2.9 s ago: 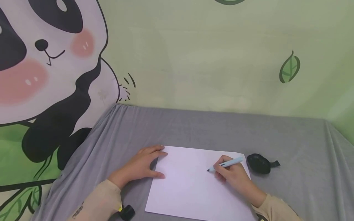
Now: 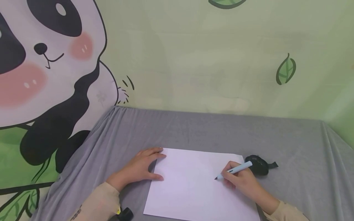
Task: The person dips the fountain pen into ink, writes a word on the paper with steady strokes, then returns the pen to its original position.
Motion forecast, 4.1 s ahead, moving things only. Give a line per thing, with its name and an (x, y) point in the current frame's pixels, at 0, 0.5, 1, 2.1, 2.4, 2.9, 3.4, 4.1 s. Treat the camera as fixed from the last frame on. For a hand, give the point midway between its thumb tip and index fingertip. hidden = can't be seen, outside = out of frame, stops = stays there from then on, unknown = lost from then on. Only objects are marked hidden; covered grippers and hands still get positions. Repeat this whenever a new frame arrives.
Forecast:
light blue fountain pen: (234, 171) (237, 169) (246, 165) (274, 161) (276, 162) (281, 168) (281, 171) (277, 174)
right hand: (217, 169) (219, 167) (227, 160) (263, 153) (264, 156) (269, 161) (268, 166) (269, 172)

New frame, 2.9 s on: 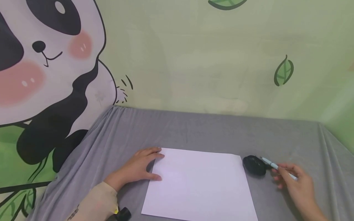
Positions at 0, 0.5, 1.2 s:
light blue fountain pen: (279, 168) (279, 171) (274, 175)
right hand: (267, 161) (266, 166) (267, 172)

